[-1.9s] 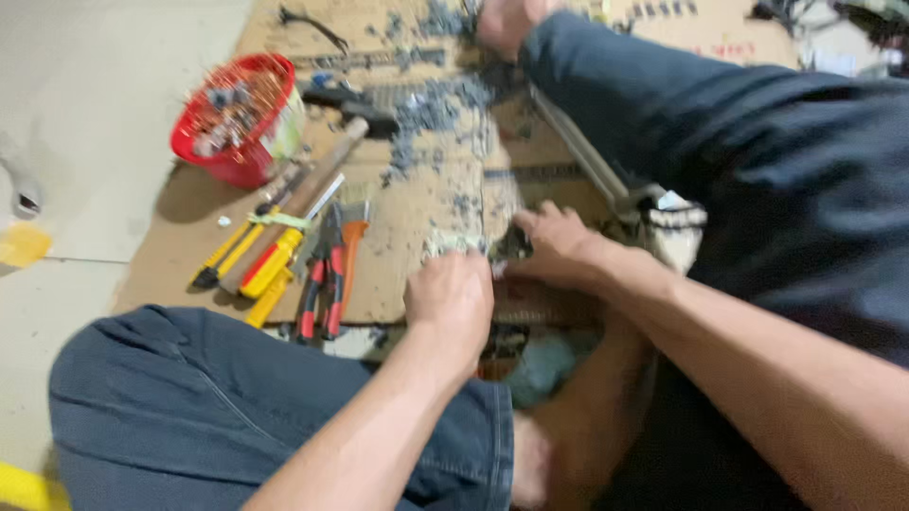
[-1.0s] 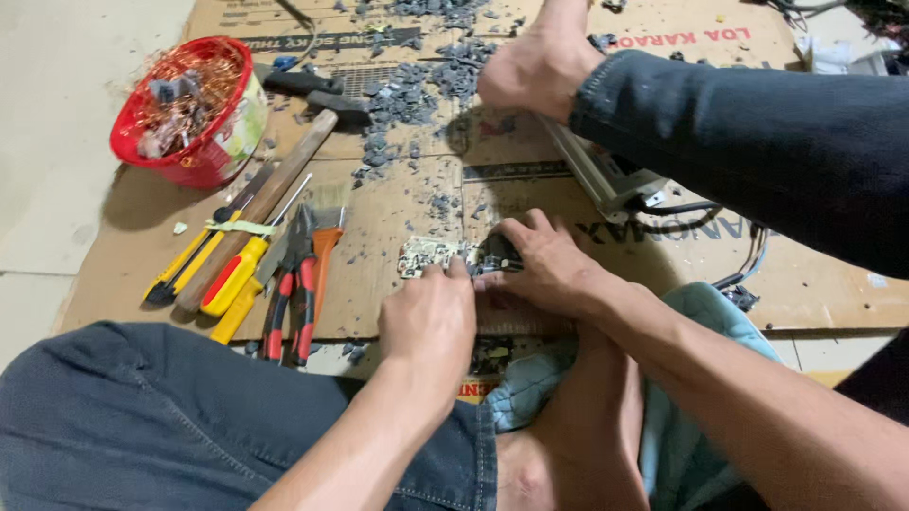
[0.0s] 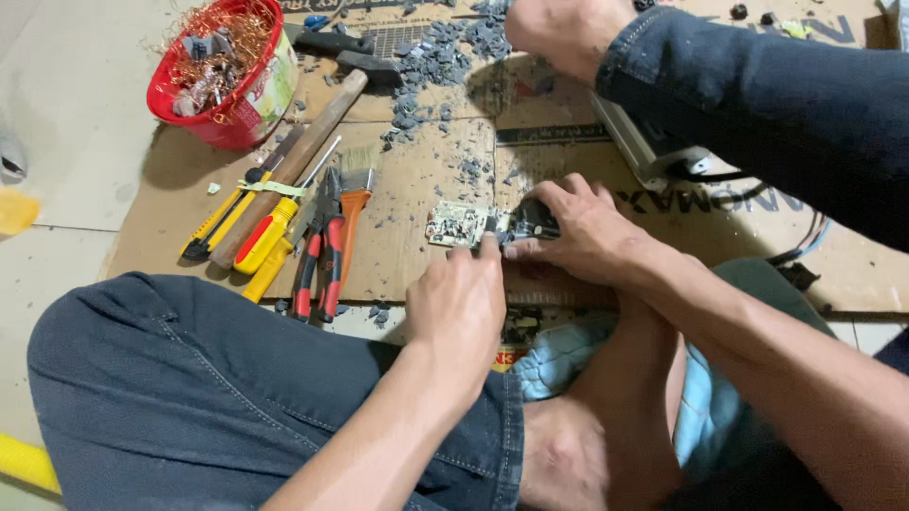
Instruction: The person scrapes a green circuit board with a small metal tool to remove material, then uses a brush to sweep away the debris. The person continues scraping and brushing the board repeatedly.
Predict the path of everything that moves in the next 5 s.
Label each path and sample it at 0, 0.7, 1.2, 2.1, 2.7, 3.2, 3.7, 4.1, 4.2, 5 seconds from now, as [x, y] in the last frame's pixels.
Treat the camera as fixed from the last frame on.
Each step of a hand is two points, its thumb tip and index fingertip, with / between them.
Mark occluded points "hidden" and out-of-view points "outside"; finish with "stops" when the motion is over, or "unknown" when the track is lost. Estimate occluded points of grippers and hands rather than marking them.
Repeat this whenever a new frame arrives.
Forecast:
small metal chisel with wooden handle: [477, 267] [471, 253] [468, 259] [461, 255] [482, 256] [484, 241] [482, 266] [471, 262] [447, 274] [456, 287]
left hand: [475, 278]/[482, 241] [467, 275]/[476, 238] [465, 293]/[474, 249] [467, 266]/[476, 266] [485, 280]/[484, 274] [493, 242]/[485, 223] [485, 285]/[487, 244] [478, 296]/[494, 256] [462, 291]/[474, 253] [461, 296]/[463, 267]
right hand: [505, 248]/[529, 204] [507, 249]/[529, 207] [504, 248]/[528, 202] [503, 249]/[526, 201] [506, 250]/[530, 203] [513, 249]/[529, 200] [505, 249]/[531, 206] [499, 264]/[541, 204] [510, 261]/[541, 187] [508, 235]/[533, 212]

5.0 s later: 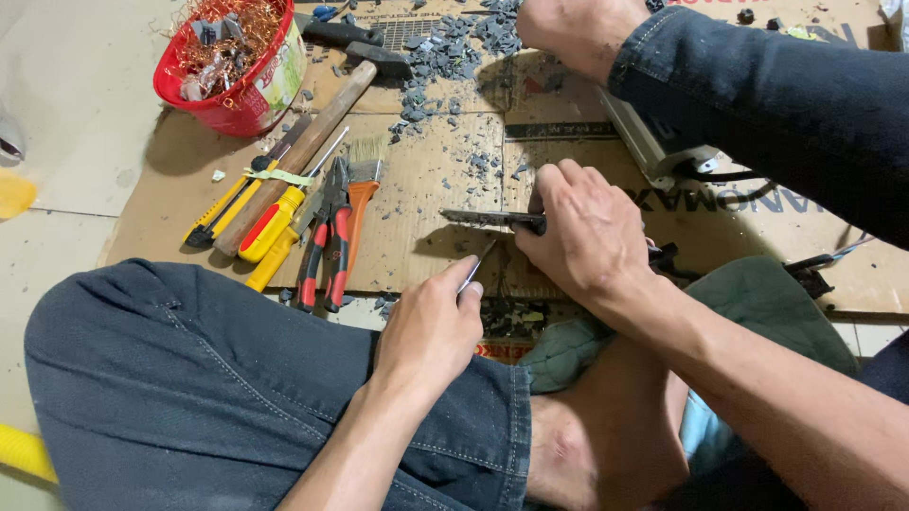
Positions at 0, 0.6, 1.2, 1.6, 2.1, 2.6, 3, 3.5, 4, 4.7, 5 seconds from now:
green circuit board partly encased in dark grey resin: [528, 221] [524, 217] [546, 172] [507, 227] [515, 235] [513, 234] [514, 227] [516, 219] [518, 209] [522, 202] [524, 210]
small metal chisel with wooden handle: [464, 281] [467, 285] [467, 281] [446, 286] [453, 295] [457, 291] [459, 280] [477, 257] [486, 242] [479, 238] [475, 237]
left hand: [471, 291]/[472, 263] [476, 292]/[473, 270] [477, 292]/[476, 271] [453, 295]/[453, 274] [458, 312]/[471, 282] [469, 293]/[471, 271] [469, 289]/[478, 274] [485, 265]/[508, 251] [490, 248]/[495, 236] [513, 220]/[500, 214] [487, 242]/[487, 222]
right hand: [517, 231]/[543, 209] [521, 225]/[531, 215] [542, 184]/[557, 189] [491, 225]/[499, 209] [492, 262]/[514, 216] [488, 260]/[516, 214] [491, 253]/[522, 211] [496, 244]/[532, 210] [517, 225]/[539, 200] [542, 201]/[538, 193] [505, 235]/[543, 199]

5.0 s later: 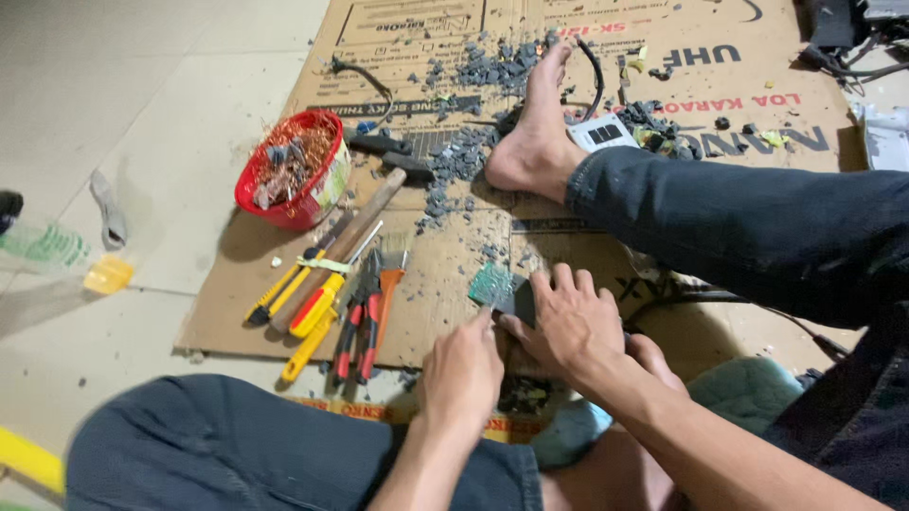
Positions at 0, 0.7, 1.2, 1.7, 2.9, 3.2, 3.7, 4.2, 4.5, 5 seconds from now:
left hand: [489, 333]/[491, 312] [472, 347]/[476, 323] [473, 327]/[486, 317] [481, 330]/[485, 316] [480, 351]/[485, 322] [479, 354]/[493, 329] [481, 333]/[489, 321] [493, 325]/[490, 311] [488, 330]/[491, 316] [492, 341]/[491, 318]
right hand: [508, 322]/[542, 290] [502, 329]/[525, 289] [506, 333]/[529, 286] [509, 334]/[530, 286] [509, 333]/[524, 281] [509, 334]/[526, 283] [510, 333]/[527, 285] [518, 332]/[545, 295] [522, 343]/[548, 317] [538, 340]/[547, 322]

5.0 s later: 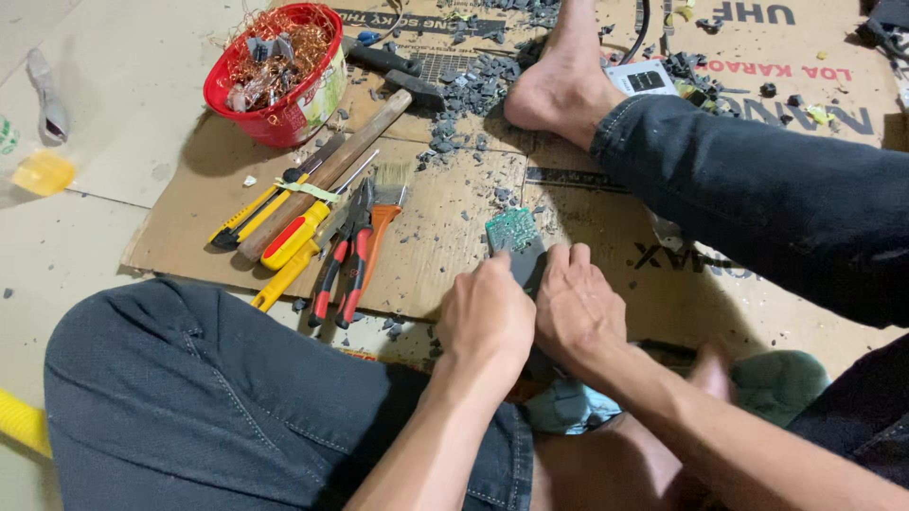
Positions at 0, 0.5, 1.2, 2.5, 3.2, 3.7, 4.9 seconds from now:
green circuit board partly encased in dark grey resin: [528, 264] [528, 262] [520, 263] [514, 258] [516, 253] stops
small metal chisel with wooden handle: [496, 271] [492, 260] hidden [471, 303] [478, 295] [470, 276] [464, 283]
left hand: [504, 288]/[501, 264] [489, 264]/[493, 246] [476, 239]/[479, 235] [476, 312]/[483, 289] [478, 310]/[485, 286] [484, 271]/[484, 260] [472, 293]/[474, 271]
right hand: [544, 296]/[555, 278] [510, 288]/[551, 274] [501, 295]/[550, 273] [501, 285]/[514, 234] [501, 280]/[518, 234] [502, 272]/[524, 230] [507, 270]/[521, 235]

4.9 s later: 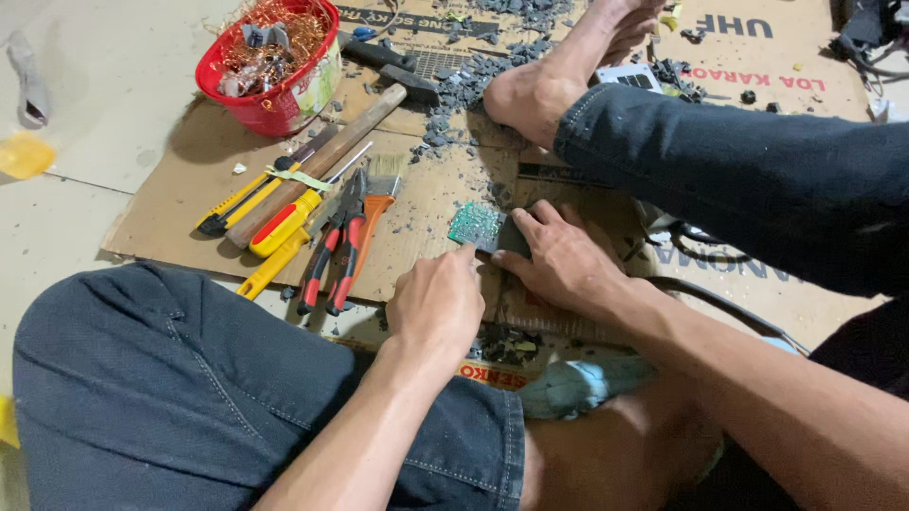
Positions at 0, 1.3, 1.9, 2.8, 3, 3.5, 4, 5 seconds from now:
green circuit board partly encased in dark grey resin: [511, 238] [517, 242] [518, 242] [516, 228] [517, 238] [516, 241] [504, 232] [469, 259]
small metal chisel with wooden handle: [459, 267] hidden hidden hidden [497, 262] [491, 260] [416, 278] [430, 298]
left hand: [468, 275]/[469, 256] [500, 250]/[491, 259] [507, 261]/[505, 291] [514, 243]/[506, 264] [509, 259]/[512, 286] [503, 253]/[498, 249] [421, 304]/[428, 275] [443, 305]/[431, 274]
right hand: [500, 259]/[515, 225] [521, 262]/[533, 229] [518, 258]/[534, 228] [526, 268]/[531, 244] [522, 258]/[535, 245] [507, 255]/[530, 246] [495, 266]/[504, 216] [458, 275]/[468, 265]

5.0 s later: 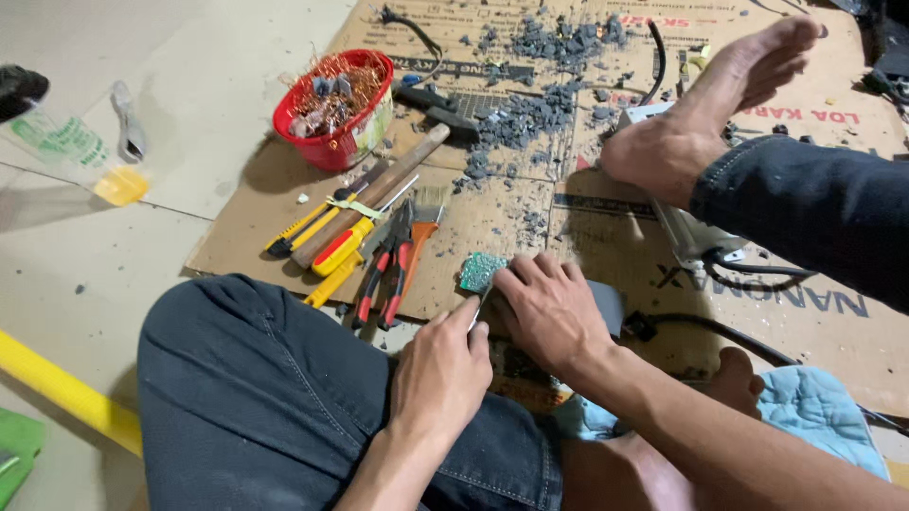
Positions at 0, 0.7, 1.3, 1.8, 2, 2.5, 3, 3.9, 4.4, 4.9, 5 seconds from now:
green circuit board partly encased in dark grey resin: [508, 285] [529, 289] [527, 286] [526, 289] [525, 289] [527, 285] [528, 283] [524, 287] [523, 284] [528, 287] [538, 291]
small metal chisel with wooden handle: [473, 319] [489, 321] [485, 301] [473, 317] [473, 320] [480, 314] [482, 316] [483, 320] [475, 313] [446, 292] [455, 329]
left hand: [485, 326]/[474, 298] [489, 339]/[492, 310] [491, 310]/[498, 308] [465, 333]/[476, 309] [475, 334]/[491, 320] [487, 326]/[487, 306] [482, 339]/[492, 314] [481, 339]/[495, 314] [476, 338]/[494, 315] [450, 303]/[452, 301] [427, 282]/[416, 277]
right hand: [497, 300]/[507, 291] [529, 319]/[552, 261] [521, 310]/[549, 271] [523, 309]/[538, 269] [519, 316]/[533, 269] [517, 314]/[538, 271] [516, 312]/[542, 274] [513, 314]/[541, 277] [513, 313]/[538, 273] [533, 333]/[554, 279] [544, 334]/[567, 288]

